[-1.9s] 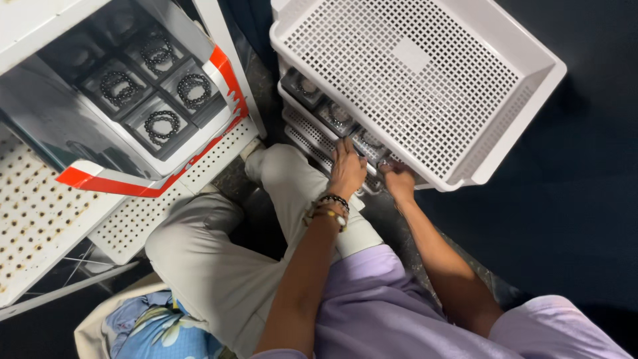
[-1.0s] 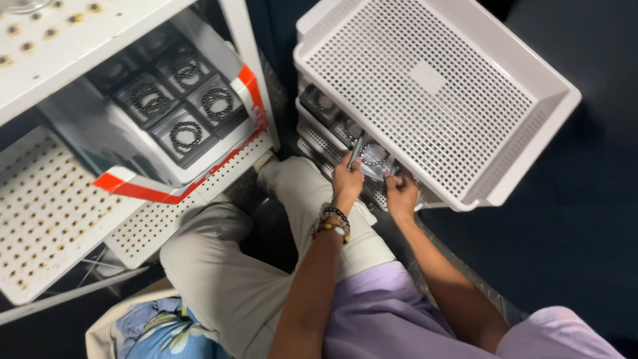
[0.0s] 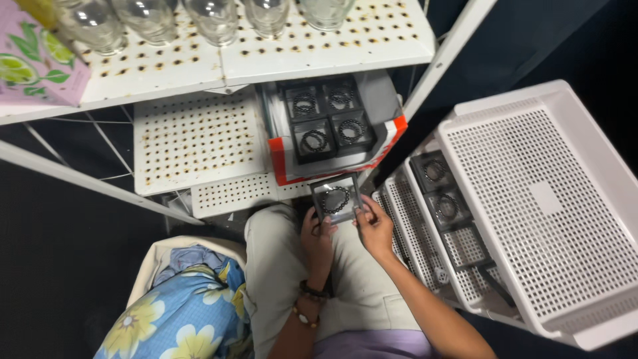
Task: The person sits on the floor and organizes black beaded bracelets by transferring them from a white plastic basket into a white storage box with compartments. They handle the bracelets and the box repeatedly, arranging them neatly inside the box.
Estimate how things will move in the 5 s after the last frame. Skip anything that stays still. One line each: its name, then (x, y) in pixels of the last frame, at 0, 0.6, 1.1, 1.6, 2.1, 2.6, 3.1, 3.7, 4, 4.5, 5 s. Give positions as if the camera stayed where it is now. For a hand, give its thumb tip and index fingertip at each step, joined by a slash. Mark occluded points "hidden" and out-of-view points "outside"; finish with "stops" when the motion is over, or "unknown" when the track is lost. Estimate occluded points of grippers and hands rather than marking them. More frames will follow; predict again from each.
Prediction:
black-framed clear bracelet case: (336, 199) (358, 190) (333, 116) (335, 112) (333, 118) (332, 116) (335, 107) (340, 96) stops
left hand: (328, 221)/(314, 213) (341, 220)/(333, 205) (325, 152)/(305, 124) (330, 117)/(312, 98) (329, 109)/(318, 94) (325, 101)/(322, 103) (341, 123)/(335, 105) (397, 219)/(401, 212) (404, 221)/(405, 223) (438, 240)/(439, 235) (442, 249)/(442, 243)
right hand: (359, 215)/(363, 200) (380, 214)/(385, 203) (351, 137)/(357, 128) (350, 105)/(362, 99) (344, 104)/(362, 96) (341, 107)/(361, 100) (351, 128)/(351, 120) (401, 224)/(394, 219) (410, 226)/(402, 220) (464, 265)/(467, 267) (461, 271)/(465, 282)

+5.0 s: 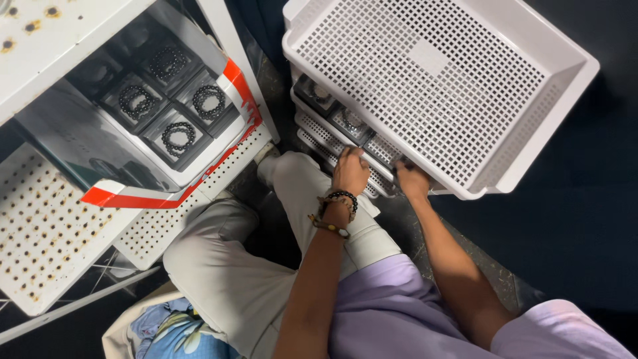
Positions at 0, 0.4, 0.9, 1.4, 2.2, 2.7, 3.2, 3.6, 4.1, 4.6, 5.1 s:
black-framed clear display case: (382, 151) (380, 151) (368, 147) (365, 144) (176, 139) (130, 116) (138, 113) (140, 115) (124, 103) stops
left hand: (365, 164)/(365, 156) (367, 150)/(355, 140) (350, 159)/(345, 143) (349, 165)/(345, 148) (197, 179)/(154, 170) (144, 129)/(89, 131) (117, 113)/(78, 117) (119, 116)/(62, 108) (154, 139)/(131, 134) (264, 206)/(264, 200) (259, 208)/(262, 223)
right hand: (398, 167)/(407, 172) (400, 164)/(406, 168) (382, 170)/(390, 162) (381, 167)/(388, 156) (219, 145)/(218, 134) (130, 108)/(129, 89) (139, 113)/(136, 94) (140, 110)/(139, 96) (173, 137)/(175, 130) (269, 220)/(275, 216) (275, 223)/(276, 222)

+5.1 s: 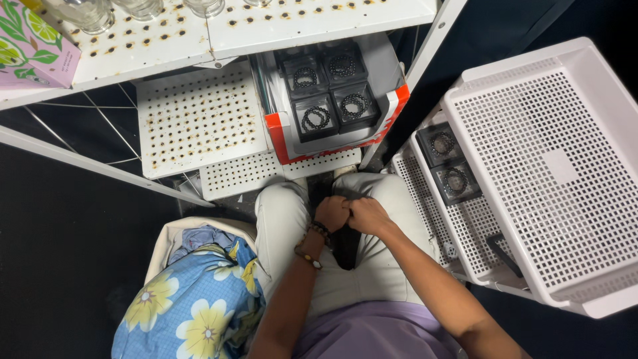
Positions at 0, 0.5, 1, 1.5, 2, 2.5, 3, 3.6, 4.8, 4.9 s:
black-framed clear bracelet case: (456, 182) (456, 182) (456, 182) (455, 183) (459, 207) (363, 160) (321, 114) (316, 113) stops
left hand: (349, 204)/(343, 217) (351, 204)/(353, 193) (347, 195)/(354, 203) (456, 207)/(467, 195) (453, 201)/(452, 185) (342, 184)/(339, 168) (334, 151)/(303, 126) (319, 144)/(298, 126) (408, 186)/(414, 177) (425, 185)/(431, 176)
right hand: (353, 223)/(354, 224) (353, 214)/(353, 210) (436, 203)/(431, 194) (462, 200)/(471, 207) (466, 230)/(465, 235) (381, 179)/(390, 158) (339, 124)/(343, 114) (334, 119)/(338, 115) (465, 204)/(467, 198) (467, 207)/(470, 200)

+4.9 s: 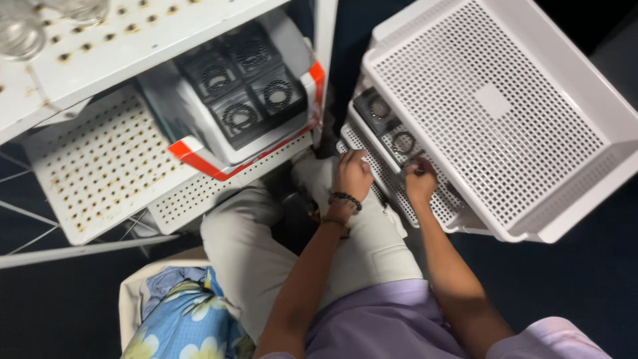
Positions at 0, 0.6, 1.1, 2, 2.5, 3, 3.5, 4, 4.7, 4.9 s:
black-framed clear bracelet case: (403, 143) (402, 157) (406, 160) (402, 160) (387, 159) (277, 146) (265, 101) (267, 92) stops
left hand: (368, 162)/(371, 151) (396, 162)/(389, 145) (398, 157)/(393, 145) (386, 169)/(383, 159) (368, 173)/(363, 159) (265, 177)/(259, 168) (250, 126)/(241, 123) (257, 104)/(249, 99) (252, 100)/(244, 94) (253, 100)/(245, 96)
right hand: (416, 167)/(418, 159) (421, 172)/(423, 175) (418, 175)/(424, 175) (416, 177)/(422, 178) (400, 190)/(407, 183) (297, 188)/(306, 154) (263, 140)/(270, 111) (258, 120)/(273, 89) (261, 120)/(279, 90) (263, 122)/(280, 91)

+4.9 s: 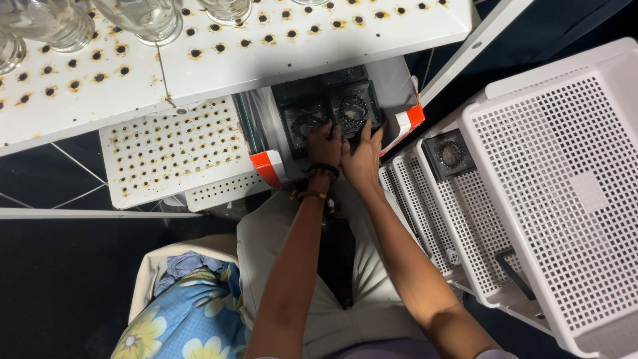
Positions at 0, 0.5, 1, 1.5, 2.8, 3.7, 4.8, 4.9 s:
black-framed clear bracelet case: (450, 154) (450, 154) (450, 154) (450, 154) (438, 172) (435, 169) (311, 130) (309, 120)
left hand: (343, 120)/(335, 112) (358, 150)/(343, 129) (368, 253)/(360, 250) (370, 240)/(365, 243) (439, 160)/(432, 149) (418, 167)/(416, 148) (320, 158)/(282, 140) (318, 151)/(282, 135)
right hand: (345, 144)/(372, 116) (364, 177)/(360, 159) (353, 236)/(351, 230) (365, 230)/(360, 221) (458, 182)/(448, 197) (455, 191)/(465, 176) (337, 141)/(344, 137) (335, 135)/(341, 131)

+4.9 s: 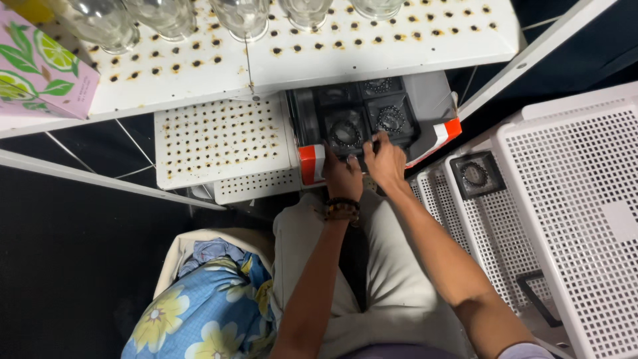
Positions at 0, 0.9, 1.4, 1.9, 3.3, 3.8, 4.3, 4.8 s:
black-framed clear bracelet case: (476, 175) (476, 175) (476, 175) (476, 175) (476, 175) (470, 181) (473, 197) (377, 208)
left hand: (353, 160)/(321, 142) (346, 155)/(317, 138) (365, 186)/(354, 166) (372, 233)/(370, 208) (443, 194)/(446, 187) (464, 186)/(456, 182) (474, 200)/(461, 178) (371, 219)/(357, 210)
right hand: (369, 147)/(375, 145) (366, 139)/(370, 141) (363, 179)/(365, 177) (368, 223)/(378, 224) (486, 202)/(490, 201) (479, 202)/(480, 206) (477, 221)/(471, 224) (403, 225)/(407, 209)

